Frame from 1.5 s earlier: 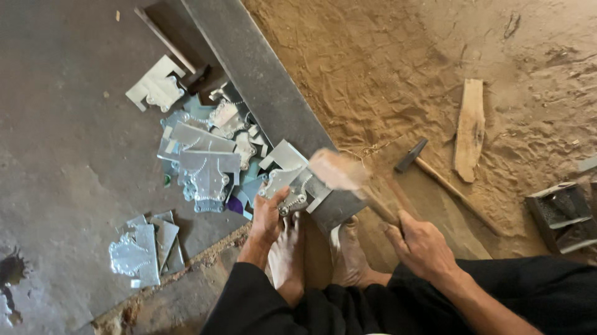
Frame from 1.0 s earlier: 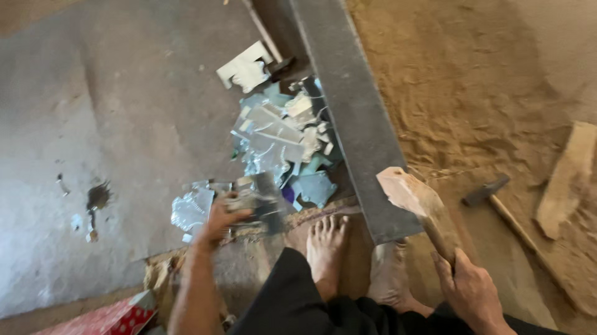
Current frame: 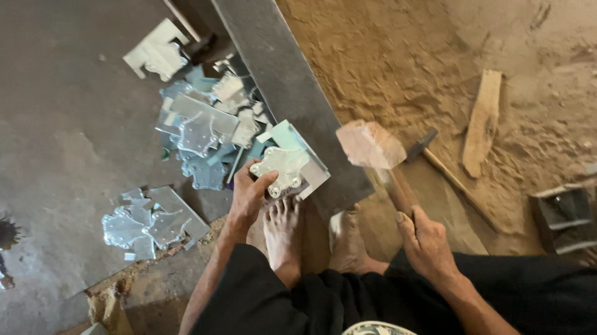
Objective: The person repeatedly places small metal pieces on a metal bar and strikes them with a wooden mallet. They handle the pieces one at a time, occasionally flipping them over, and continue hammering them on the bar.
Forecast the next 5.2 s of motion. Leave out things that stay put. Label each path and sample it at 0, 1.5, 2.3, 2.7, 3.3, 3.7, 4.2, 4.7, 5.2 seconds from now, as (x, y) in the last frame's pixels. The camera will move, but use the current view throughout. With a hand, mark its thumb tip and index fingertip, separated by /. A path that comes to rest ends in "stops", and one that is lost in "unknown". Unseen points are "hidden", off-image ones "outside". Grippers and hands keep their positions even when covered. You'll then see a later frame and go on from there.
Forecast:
wooden mallet: (378, 158) (329, 139) (338, 127) (349, 145) (362, 163) (356, 174) (346, 148) (326, 140) (340, 127)
embossed metal latch plate: (290, 163) (297, 165) stops
left hand: (273, 172)/(271, 164) (295, 170)/(291, 167) (293, 172)/(292, 169) (292, 173)/(293, 169) (292, 173)/(292, 170) (291, 175)/(292, 170) (293, 175)/(295, 172) stops
right hand: (400, 217)/(408, 224) (359, 188)/(376, 193) (365, 190)/(379, 194) (373, 200)/(385, 201) (383, 215)/(395, 213) (386, 221)/(401, 224) (371, 199)/(386, 197) (361, 190)/(377, 192) (365, 184)/(371, 189)

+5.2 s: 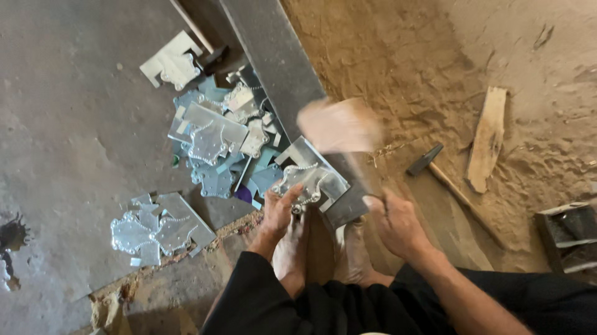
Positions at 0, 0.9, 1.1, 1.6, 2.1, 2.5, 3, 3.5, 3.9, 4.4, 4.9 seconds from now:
wooden mallet: (347, 140) (385, 163) (361, 181) (356, 145) (357, 161) (354, 163) (386, 178) (363, 183) (369, 157) (337, 151) (354, 142)
embossed metal latch plate: (309, 177) (308, 176) (307, 176) (258, 189) (182, 228) stops
embossed metal latch plate: (209, 133) (209, 133) (209, 133) (209, 133) (209, 133) (213, 143) (303, 175) (306, 179) stops
left hand: (299, 187)/(302, 184) (296, 192)/(301, 184) (297, 188)/(300, 181) (251, 203)/(242, 193) (217, 158)/(187, 151) (222, 161)/(211, 160) (291, 180)/(285, 176) (299, 181)/(291, 181) stops
right hand: (371, 196)/(377, 201) (401, 226)/(405, 230) (396, 229)/(405, 228) (382, 200)/(392, 202) (381, 212)/(393, 213) (377, 215)/(387, 216) (402, 238)/(409, 241) (390, 238)/(405, 240) (387, 225)/(397, 225) (367, 206)/(383, 209) (374, 207)/(388, 207)

